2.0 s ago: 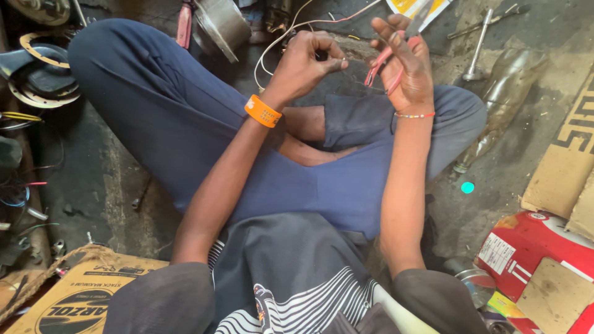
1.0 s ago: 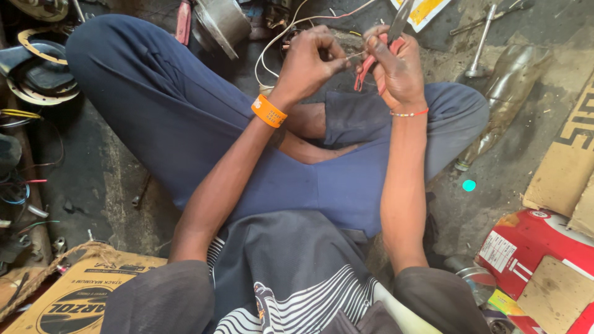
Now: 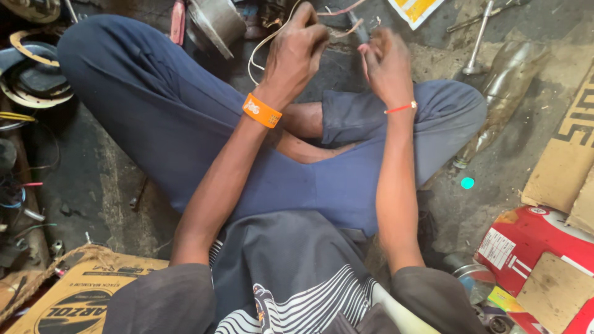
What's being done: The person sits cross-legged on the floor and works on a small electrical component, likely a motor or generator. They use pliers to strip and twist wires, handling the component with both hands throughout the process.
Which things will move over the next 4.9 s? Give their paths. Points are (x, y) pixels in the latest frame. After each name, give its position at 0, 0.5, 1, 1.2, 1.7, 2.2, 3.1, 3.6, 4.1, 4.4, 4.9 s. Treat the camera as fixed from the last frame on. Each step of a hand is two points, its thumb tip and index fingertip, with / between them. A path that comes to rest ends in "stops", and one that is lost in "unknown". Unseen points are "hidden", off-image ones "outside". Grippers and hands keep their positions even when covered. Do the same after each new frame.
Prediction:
red-handled pliers: (364, 39) (356, 58) (356, 58) (356, 58) (356, 58) (356, 58) (356, 58) (356, 58) (361, 49) (363, 43) (331, 45)
white insulated wire: (274, 35) (330, 52) (333, 52) (334, 48) (335, 43) (337, 50) (342, 53) (339, 54) (328, 32) (320, 14) (316, 10)
left hand: (327, 42)/(322, 38) (321, 53)/(323, 50) (322, 55)/(323, 53) (326, 53)/(325, 48) (323, 44)/(324, 41) (331, 54)/(333, 48) (335, 58)/(334, 56) (330, 61)/(325, 52) (311, 33)/(309, 32) (304, 18)/(303, 13) (313, 14)/(308, 13)
right hand: (364, 38)/(375, 23) (349, 62)/(348, 50) (349, 51)/(352, 49) (355, 41)/(360, 51) (358, 53)/(361, 32) (354, 44)/(360, 49) (357, 56)/(359, 44) (388, 32)/(383, 43) (363, 70)/(386, 41) (363, 62)/(375, 55) (346, 65)/(335, 51)

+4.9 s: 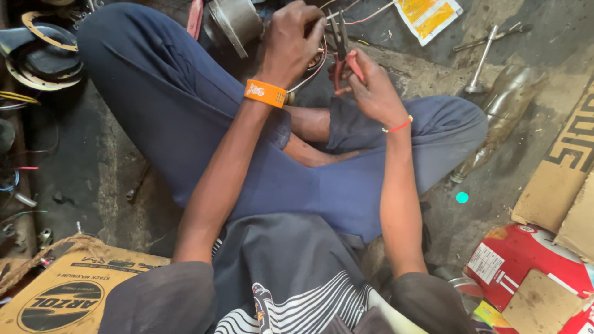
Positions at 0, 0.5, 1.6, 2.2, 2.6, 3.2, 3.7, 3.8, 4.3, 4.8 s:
red-handled pliers: (343, 52) (349, 45) (347, 47) (375, 36) (335, 51) (351, 54) (351, 55) (351, 54) (370, 52) (348, 58)
white insulated wire: (329, 18) (333, 32) (329, 41) (352, 33) (319, 81) (331, 42) (329, 44) (329, 43) (317, 28) (318, 17)
left hand: (325, 21)/(320, 20) (337, 37)/(332, 33) (339, 34)/(339, 45) (341, 42)/(334, 65) (324, 12)/(323, 12) (342, 55)/(328, 46) (343, 53)/(324, 47) (342, 51)/(320, 47) (338, 38)/(297, 36) (330, 29)/(303, 33)
right hand: (352, 73)/(343, 59) (346, 64)/(342, 35) (342, 58)/(343, 33) (353, 43)/(350, 32) (329, 59)/(327, 60) (339, 67)/(337, 53) (340, 70)/(337, 52) (340, 68)/(338, 52) (356, 59)/(353, 45) (344, 74)/(340, 54)

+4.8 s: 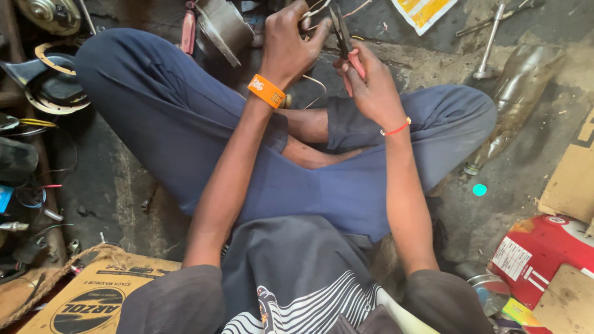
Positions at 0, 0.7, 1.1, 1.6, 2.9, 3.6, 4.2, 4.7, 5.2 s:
red-handled pliers: (347, 50) (350, 47) (347, 50) (352, 45) (365, 45) (362, 40) (362, 42) (362, 44) (360, 47)
white insulated wire: (317, 11) (325, 30) (325, 39) (329, 37) (345, 37) (346, 33) (349, 37) (349, 44) (327, 13)
left hand: (330, 22)/(303, 30) (339, 42)/(310, 43) (336, 49)/(324, 44) (343, 38)/(320, 45) (362, 33)/(330, 48) (345, 35)/(335, 43) (345, 44)/(338, 55) (349, 54)/(339, 70) (323, 10)/(310, 19)
right hand: (349, 68)/(343, 48) (351, 64)/(344, 38) (347, 66)/(346, 38) (351, 61)/(346, 36) (352, 47)/(362, 25) (350, 51)/(351, 30) (347, 52)/(352, 24) (350, 55)/(352, 32) (354, 67)/(348, 44)

